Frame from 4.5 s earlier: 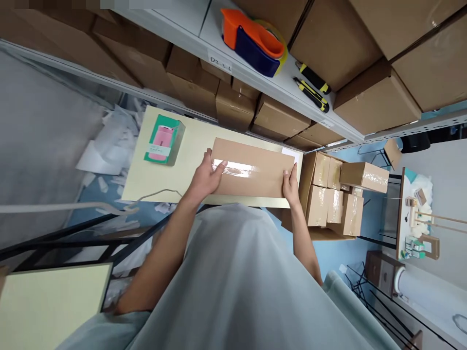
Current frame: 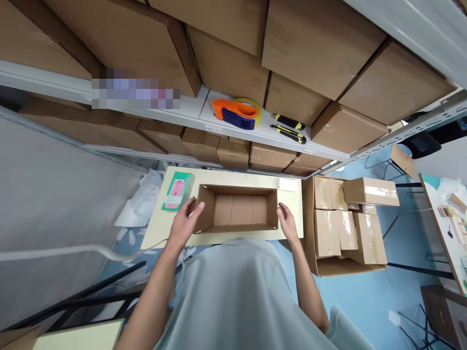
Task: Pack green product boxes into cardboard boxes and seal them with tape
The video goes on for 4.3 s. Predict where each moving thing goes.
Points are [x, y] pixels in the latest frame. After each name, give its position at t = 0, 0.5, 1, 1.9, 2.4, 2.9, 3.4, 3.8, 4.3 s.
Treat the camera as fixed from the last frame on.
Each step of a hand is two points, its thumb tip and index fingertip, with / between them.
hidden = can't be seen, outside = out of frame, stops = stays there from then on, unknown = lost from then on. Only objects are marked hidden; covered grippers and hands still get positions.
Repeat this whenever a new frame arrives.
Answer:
brown cardboard shipping box: [237, 208] [224, 228] outside outside outside outside outside outside outside
left hand: [201, 202]/[199, 197] [172, 254]/[164, 239] outside outside unknown
right hand: [278, 209]/[278, 203] [268, 211]/[274, 220] [181, 259]/[194, 257] outside outside outside outside outside outside

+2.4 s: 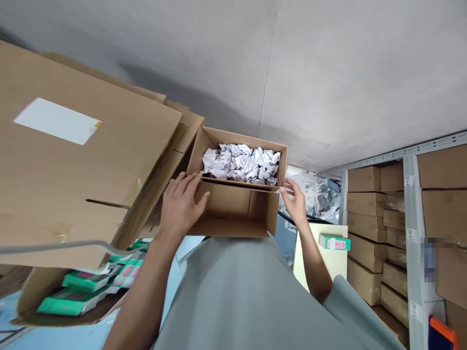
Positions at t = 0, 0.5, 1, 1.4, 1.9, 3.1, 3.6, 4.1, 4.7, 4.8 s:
brown cardboard shipping box: [235, 208] [231, 208] [233, 207] [234, 206] [230, 207] [229, 205] [231, 205] [227, 208] [224, 210] [228, 207]
crumpled paper wad: hidden hidden hidden [278, 155] [262, 201] [255, 199] stops
crumpled paper wad: hidden hidden hidden hidden hidden [255, 156] [263, 162] [254, 202] [244, 212] [244, 212]
left hand: [206, 194]/[201, 173] [224, 185]/[230, 174] [225, 185]/[232, 177] [225, 185]/[233, 178] [227, 184]/[232, 178] [225, 184]/[232, 176] [225, 184]/[232, 178] [222, 187]/[232, 176] [217, 184]/[221, 174] [217, 183]/[220, 174]
right hand: [281, 187]/[282, 179] [277, 157]/[274, 156] [274, 160]/[274, 154] [280, 156]/[278, 154] [266, 206]/[267, 202] [249, 162]/[252, 154] [266, 166]/[263, 159] [255, 209]/[251, 201] [257, 193]/[252, 187] [260, 177]/[256, 172]

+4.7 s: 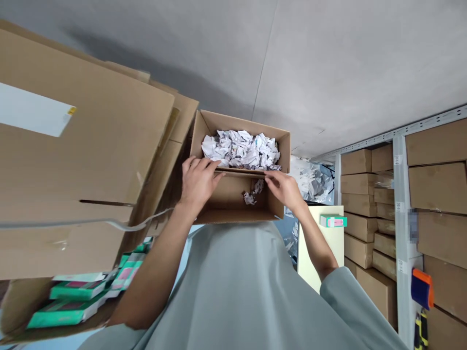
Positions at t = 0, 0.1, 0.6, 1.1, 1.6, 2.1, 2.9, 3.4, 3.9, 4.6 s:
brown cardboard shipping box: [235, 197] [237, 195] [239, 196] [239, 193] [238, 194] [237, 195] [271, 218] [324, 266] [334, 271] [345, 273]
crumpled paper wad: [258, 187] [258, 187] [258, 187] [258, 187] [258, 187] [258, 187] [287, 215] [325, 271] [327, 279] [325, 275]
crumpled paper wad: [249, 198] [249, 198] [249, 198] [249, 198] [249, 198] [249, 198] [274, 226] [312, 275] [318, 277] [316, 272]
crumpled paper wad: hidden hidden [244, 148] [256, 150] [229, 195] [211, 195] [257, 213] [326, 262] [336, 262] [334, 251]
left hand: [224, 172]/[226, 162] [224, 171]/[225, 162] [222, 168]/[224, 159] [221, 169]/[225, 160] [218, 172]/[227, 158] [196, 199]/[185, 178] [245, 223]/[244, 204] [332, 266]/[327, 256] [350, 266]/[348, 259] [338, 231]/[337, 220]
right hand: [267, 178]/[261, 173] [269, 162]/[263, 157] [250, 158]/[246, 154] [259, 160]/[259, 155] [233, 202]/[233, 194] [284, 201]/[287, 201] [313, 251]/[309, 253] [358, 328]/[350, 330] [359, 331]/[352, 332] [386, 296]/[378, 293]

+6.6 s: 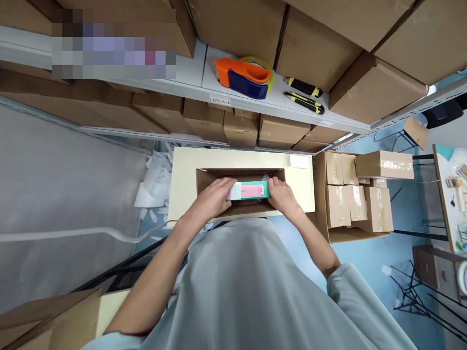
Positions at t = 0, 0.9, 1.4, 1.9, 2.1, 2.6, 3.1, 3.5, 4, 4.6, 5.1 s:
brown cardboard shipping box: [241, 193] [241, 193] [241, 193] [243, 187] [240, 190] [120, 333] outside outside outside outside outside
green and pink product box: [248, 191] [246, 188] [244, 184] [245, 183] [241, 189] [135, 317] outside outside outside stops
crumpled paper wad: [266, 181] [266, 181] [266, 181] [267, 180] [266, 180] [196, 232] [102, 329] [85, 331] stops
crumpled paper wad: [258, 196] [258, 196] [258, 196] [258, 195] [258, 197] [200, 261] [133, 344] [122, 339] stops
crumpled paper wad: [222, 188] [222, 188] [222, 188] [222, 186] [219, 192] [122, 326] outside outside hidden hidden hidden
left hand: [226, 202]/[238, 184] [236, 192]/[239, 186] [209, 193]/[213, 192] [199, 197]/[192, 190] [190, 207]/[183, 197] outside outside outside outside outside outside
right hand: [274, 196]/[269, 184] [261, 188]/[259, 184] [282, 188]/[285, 185] [283, 188]/[284, 192] [284, 188]/[285, 194] [192, 277]/[210, 271] outside outside outside outside outside

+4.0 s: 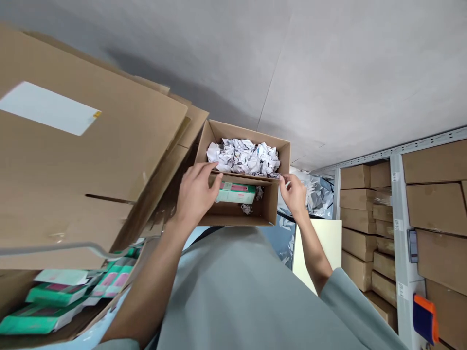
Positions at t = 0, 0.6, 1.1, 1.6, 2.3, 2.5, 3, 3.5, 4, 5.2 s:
brown cardboard shipping box: [237, 200] [230, 199] [229, 201] [232, 203] [228, 204] [230, 202] [231, 198] [226, 201] [217, 205] [225, 207]
crumpled paper wad: hidden [243, 161] [252, 162] [257, 192] [247, 199] [246, 203] [253, 211] stops
crumpled paper wad: hidden hidden hidden hidden hidden hidden [227, 148] [228, 149] [238, 190] [229, 213]
left hand: [219, 175]/[220, 163] [232, 174]/[235, 170] [232, 177]/[235, 173] [220, 178]/[224, 170] [221, 178]/[223, 172] [221, 176]/[222, 170] [220, 174]/[222, 168] [219, 175]/[223, 169] [206, 179]/[214, 163] [186, 212]/[188, 197]
right hand: [281, 178]/[280, 178] [242, 171]/[241, 164] [254, 165]/[254, 165] [262, 202]/[260, 200] [251, 200]/[250, 198] [249, 195]/[246, 193] [230, 157]/[225, 148] [228, 154]/[226, 145] [238, 195]/[240, 181] [276, 209]/[275, 214]

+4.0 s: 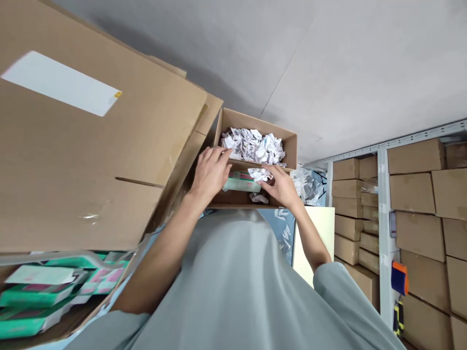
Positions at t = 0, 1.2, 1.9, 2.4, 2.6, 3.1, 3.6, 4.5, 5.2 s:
brown cardboard shipping box: [244, 187] [246, 190] [294, 236] [333, 275] [339, 279] [344, 269] [343, 265] [334, 261] [338, 265]
green and pink product box: [242, 182] [244, 183] [286, 228] [315, 258] [320, 262] [325, 257] stops
crumpled paper wad: hidden [267, 184] [304, 246] [329, 283] [336, 287] [341, 284] [344, 278] hidden hidden
crumpled paper wad: [253, 197] [250, 198] [285, 247] [315, 278] [324, 282] [331, 277] [335, 271] hidden hidden
crumpled paper wad: hidden [225, 182] [284, 219] [326, 254] [334, 260] [341, 254] [344, 247] hidden hidden
crumpled paper wad: [261, 199] [261, 200] [291, 259] [320, 291] [327, 294] [333, 286] [336, 280] hidden hidden
crumpled paper wad: [259, 175] [247, 198] [290, 244] [326, 279] [334, 282] [339, 274] [342, 265] hidden hidden
left hand: [229, 165]/[235, 150] [209, 195]/[209, 182] [273, 216]/[274, 207] [324, 252]/[324, 245] [333, 257]/[332, 251] [341, 249]/[340, 245] [342, 249]/[340, 244] [337, 254]/[339, 233] [336, 252]/[344, 249]
right hand: [260, 180]/[260, 167] [287, 194]/[285, 199] [324, 275]/[317, 280] [343, 314]/[335, 316] [346, 316]/[338, 317] [346, 304]/[339, 304] [347, 295]/[342, 294] [330, 285]/[335, 288] [336, 286]/[347, 288]

